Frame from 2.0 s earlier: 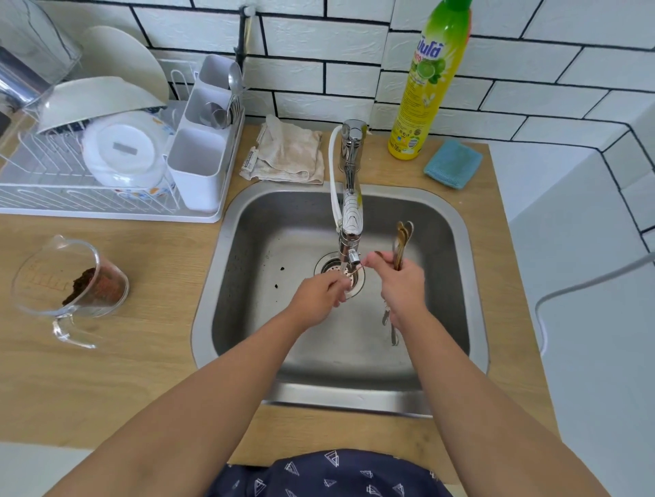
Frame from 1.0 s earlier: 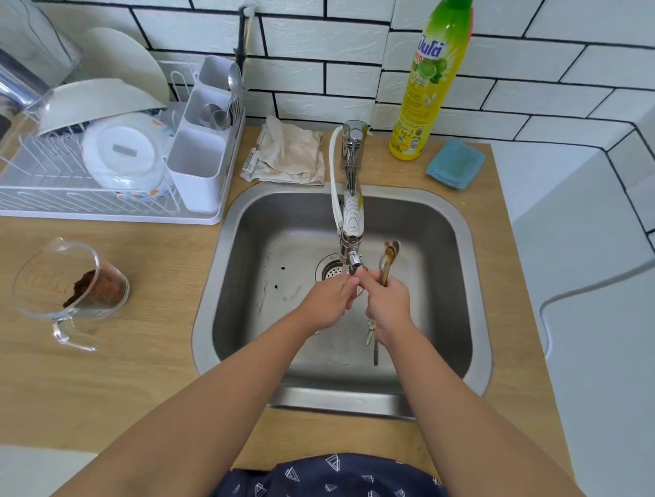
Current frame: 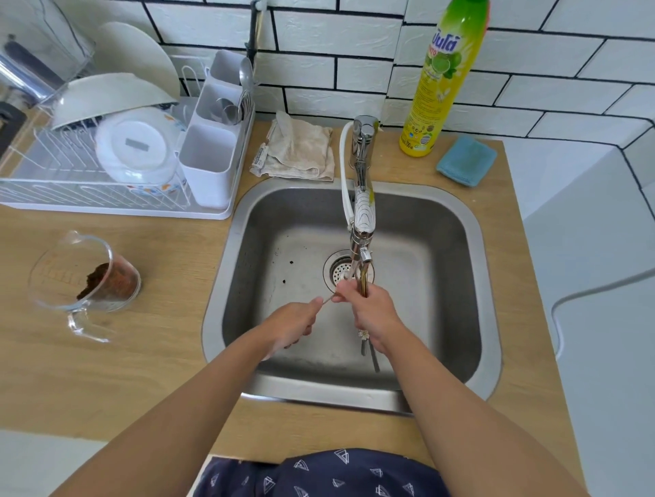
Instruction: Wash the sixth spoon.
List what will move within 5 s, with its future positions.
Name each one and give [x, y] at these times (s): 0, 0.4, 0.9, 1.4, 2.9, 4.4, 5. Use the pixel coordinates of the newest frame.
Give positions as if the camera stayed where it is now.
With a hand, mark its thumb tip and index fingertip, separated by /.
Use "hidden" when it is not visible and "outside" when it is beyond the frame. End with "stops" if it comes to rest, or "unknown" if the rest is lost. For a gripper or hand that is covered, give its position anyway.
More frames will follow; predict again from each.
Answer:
bunch of gold and silver spoons: [364, 310] [370, 303] [372, 299] [420, 266] [370, 292] [320, 307] [325, 309]
small gold spoon: [330, 298] [331, 292] [338, 295] [389, 251] hidden hidden hidden
left hand: [321, 295]/[307, 323] [328, 292]/[314, 321] [336, 294]/[337, 322] [359, 272]/[372, 276] [365, 285]/[365, 291] [327, 313]/[323, 323] [334, 298]/[340, 316]
right hand: [341, 280]/[342, 291] [341, 283]/[341, 282] [352, 270]/[346, 280] [402, 243]/[396, 243] [364, 266]/[353, 276] [351, 265]/[337, 260] [347, 270]/[342, 263]

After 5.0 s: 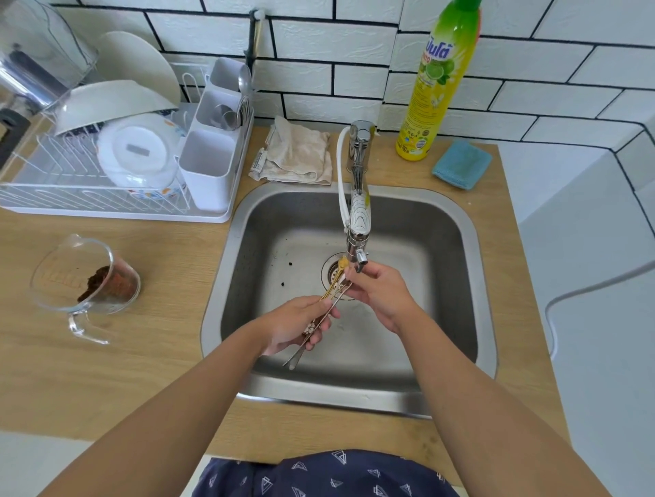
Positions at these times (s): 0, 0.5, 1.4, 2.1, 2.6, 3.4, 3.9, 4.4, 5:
bunch of gold and silver spoons: [322, 310] [319, 305] [315, 307] [322, 308] [324, 308] [344, 297] [345, 293] [387, 274] [361, 275]
left hand: [331, 300]/[337, 318] [330, 300]/[327, 314] [330, 299]/[331, 311] [333, 298]/[341, 313] [334, 302]/[342, 306] [350, 289]/[350, 306] [344, 296]/[345, 312] [343, 265]/[351, 279] [349, 287]/[344, 278]
right hand: [344, 272]/[339, 265] [354, 262]/[342, 258] [336, 279]/[344, 273] [341, 276]/[342, 270] [344, 270]/[340, 269] [346, 269]/[336, 271] [346, 269]/[341, 271] [398, 257]/[396, 260] [365, 260]/[359, 262]

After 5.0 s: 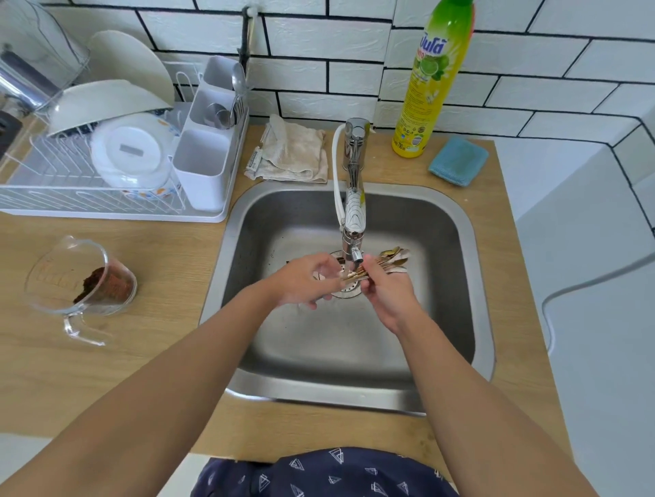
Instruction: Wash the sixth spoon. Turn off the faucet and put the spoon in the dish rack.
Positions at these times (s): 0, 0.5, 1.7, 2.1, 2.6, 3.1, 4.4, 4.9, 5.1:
bunch of gold and silver spoons: [358, 274] [323, 297] [341, 284] [357, 272] [390, 265] [318, 285] [282, 277] [279, 259] [287, 292]
left hand: [346, 285]/[341, 276] [319, 305]/[298, 320] [326, 284]/[324, 307] [333, 261]/[338, 285] [360, 262]/[366, 281] [322, 297]/[310, 311] [291, 285]/[286, 303] [287, 273]/[286, 297] [287, 292]/[286, 313]
right hand: [362, 258]/[356, 260] [337, 274]/[335, 267] [348, 266]/[344, 267] [369, 252]/[358, 258] [400, 249]/[393, 251] [358, 261]/[368, 241] [384, 201]/[386, 176] [397, 253]/[403, 234] [367, 287]/[374, 284]

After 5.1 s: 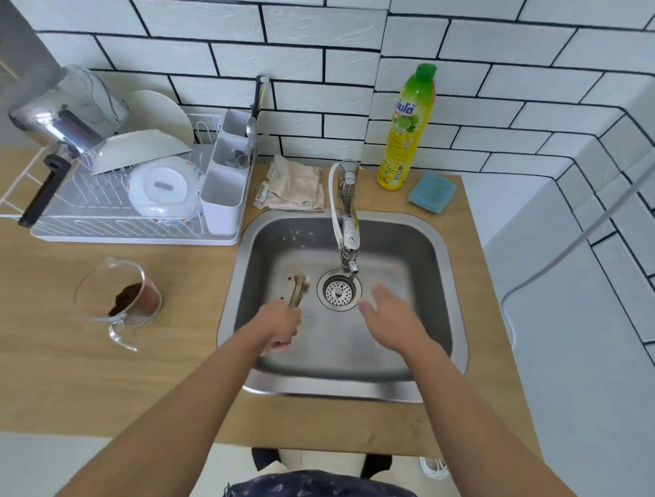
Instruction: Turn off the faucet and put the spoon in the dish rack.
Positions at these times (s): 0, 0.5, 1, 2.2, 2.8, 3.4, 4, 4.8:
bunch of gold and silver spoons: [294, 301] [288, 304] [290, 288] [295, 268] [288, 293] [287, 301] [373, 304] [370, 302]
left hand: [294, 301]/[293, 319] [289, 316]/[285, 332] [290, 311]/[285, 316] [295, 281]/[288, 297] [290, 319]/[275, 316] [281, 320]/[277, 312] [376, 314]/[365, 330] [365, 313]/[350, 325]
right hand: [361, 295]/[367, 294] [366, 300]/[377, 294] [372, 287]/[383, 279] [380, 280]/[381, 268] [373, 296]/[376, 282] [371, 296]/[377, 295] [364, 290]/[356, 303] [367, 289]/[358, 296]

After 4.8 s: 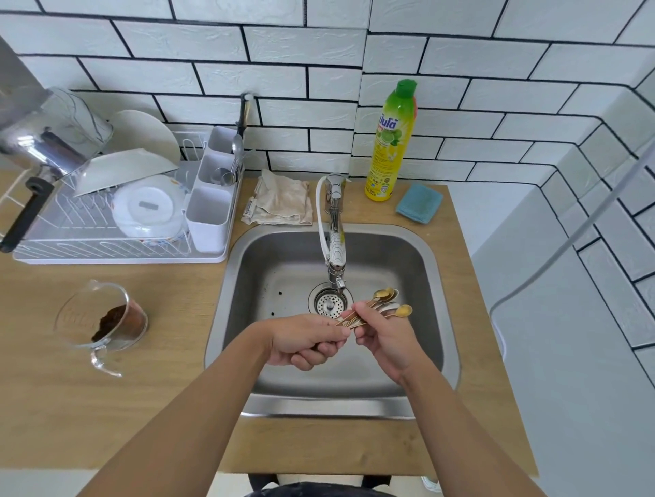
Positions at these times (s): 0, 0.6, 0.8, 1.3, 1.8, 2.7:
bunch of gold and silver spoons: [358, 319] [354, 316] [353, 315] [368, 303] [322, 224] [232, 200]
left hand: [353, 330]/[339, 343] [271, 287]/[316, 309] [275, 283]/[316, 305] [338, 293]/[346, 321] [208, 225]/[238, 239] [175, 180]/[184, 183]
right hand: [355, 305]/[345, 313] [349, 305]/[340, 309] [348, 302]/[339, 306] [351, 295]/[343, 301] [308, 215]/[303, 222] [220, 203]/[224, 201]

